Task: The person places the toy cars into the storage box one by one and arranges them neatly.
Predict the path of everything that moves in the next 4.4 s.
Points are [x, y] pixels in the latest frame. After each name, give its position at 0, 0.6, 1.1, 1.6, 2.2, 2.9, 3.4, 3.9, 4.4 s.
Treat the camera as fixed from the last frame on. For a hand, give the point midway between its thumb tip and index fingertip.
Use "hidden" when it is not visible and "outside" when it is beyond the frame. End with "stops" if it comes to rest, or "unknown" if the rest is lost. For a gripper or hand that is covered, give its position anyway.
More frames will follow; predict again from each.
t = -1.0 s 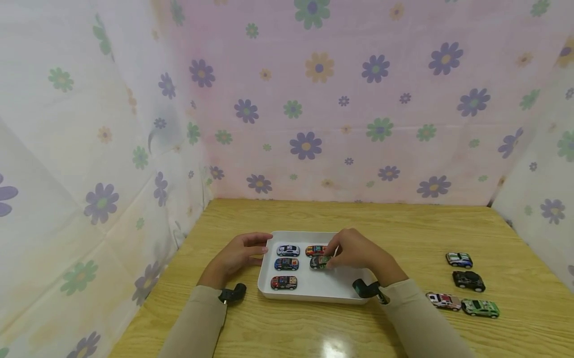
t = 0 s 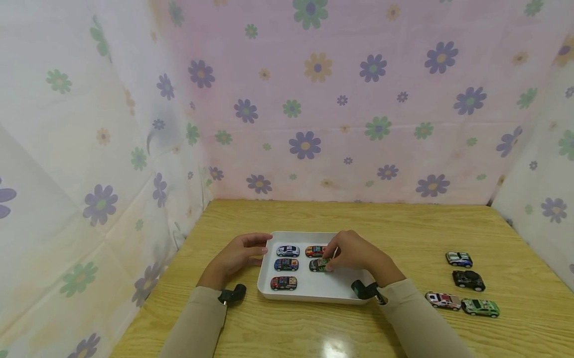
right hand: [319, 265] [318, 266] [317, 266] [316, 266] [316, 266] [323, 262] [344, 261] [365, 263] [385, 266]

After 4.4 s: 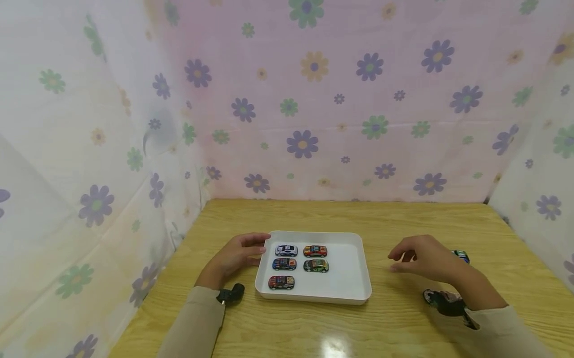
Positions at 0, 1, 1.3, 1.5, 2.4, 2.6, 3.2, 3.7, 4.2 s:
white and red toy car: [439, 297] [439, 297] [440, 299] [440, 298] [434, 299] [430, 298] [424, 297] [418, 293] [410, 285]
right hand: [382, 264] [429, 288] [432, 295] [432, 297] [428, 298] [424, 298] [418, 297] [412, 293] [404, 286]

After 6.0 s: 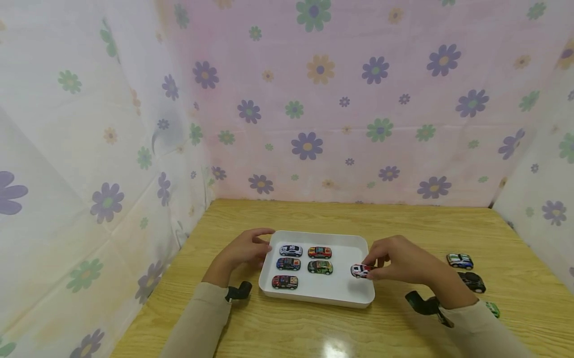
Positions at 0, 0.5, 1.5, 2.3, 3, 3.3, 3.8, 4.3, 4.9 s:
white and red toy car: [364, 271] [350, 273] [330, 274] [323, 280] [321, 283] stops
right hand: [358, 273] [344, 275] [323, 277] [317, 280] [315, 283] [315, 283] [314, 283] [313, 282] [328, 271]

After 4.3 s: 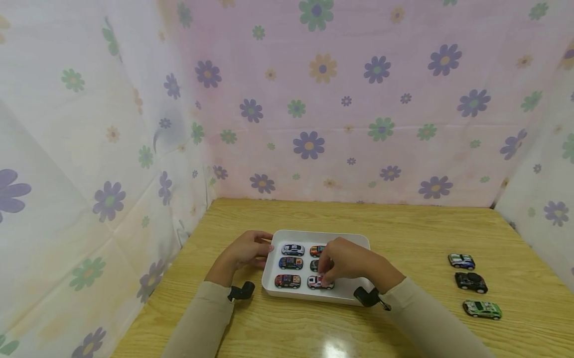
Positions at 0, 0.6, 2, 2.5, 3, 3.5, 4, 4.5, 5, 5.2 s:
right hand: [315, 281] [329, 270] [415, 233] [437, 234] [449, 242] [454, 248] [455, 251] [455, 253] [451, 254] [449, 254]

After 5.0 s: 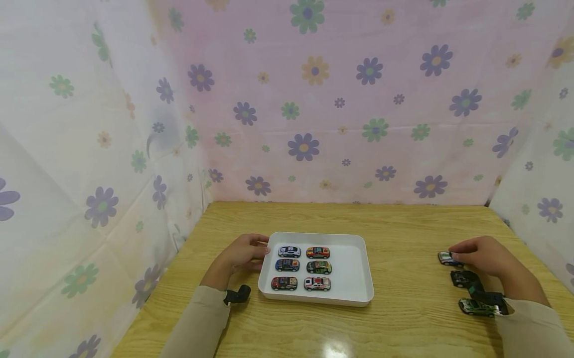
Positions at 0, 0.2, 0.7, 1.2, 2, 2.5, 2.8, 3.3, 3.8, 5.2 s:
blue, white and green toy car: [450, 259] [447, 259] [443, 259] [437, 258] [429, 256] [422, 251] [415, 247] [401, 237] [388, 231] [358, 242]
right hand: [446, 253] [443, 252] [438, 253] [432, 253] [423, 252] [415, 247] [408, 243] [394, 234] [383, 227] [352, 238]

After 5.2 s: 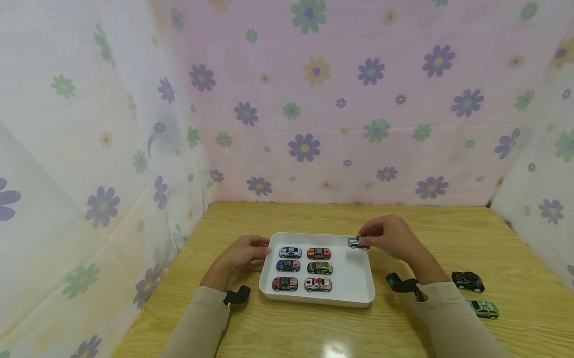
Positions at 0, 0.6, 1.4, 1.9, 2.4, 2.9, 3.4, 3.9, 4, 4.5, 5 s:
blue, white and green toy car: [359, 243] [353, 247] [352, 256] stops
right hand: [353, 239] [348, 244] [345, 250] [346, 251] [346, 251] [346, 248] [355, 246] [376, 248] [382, 248] [430, 245] [453, 254]

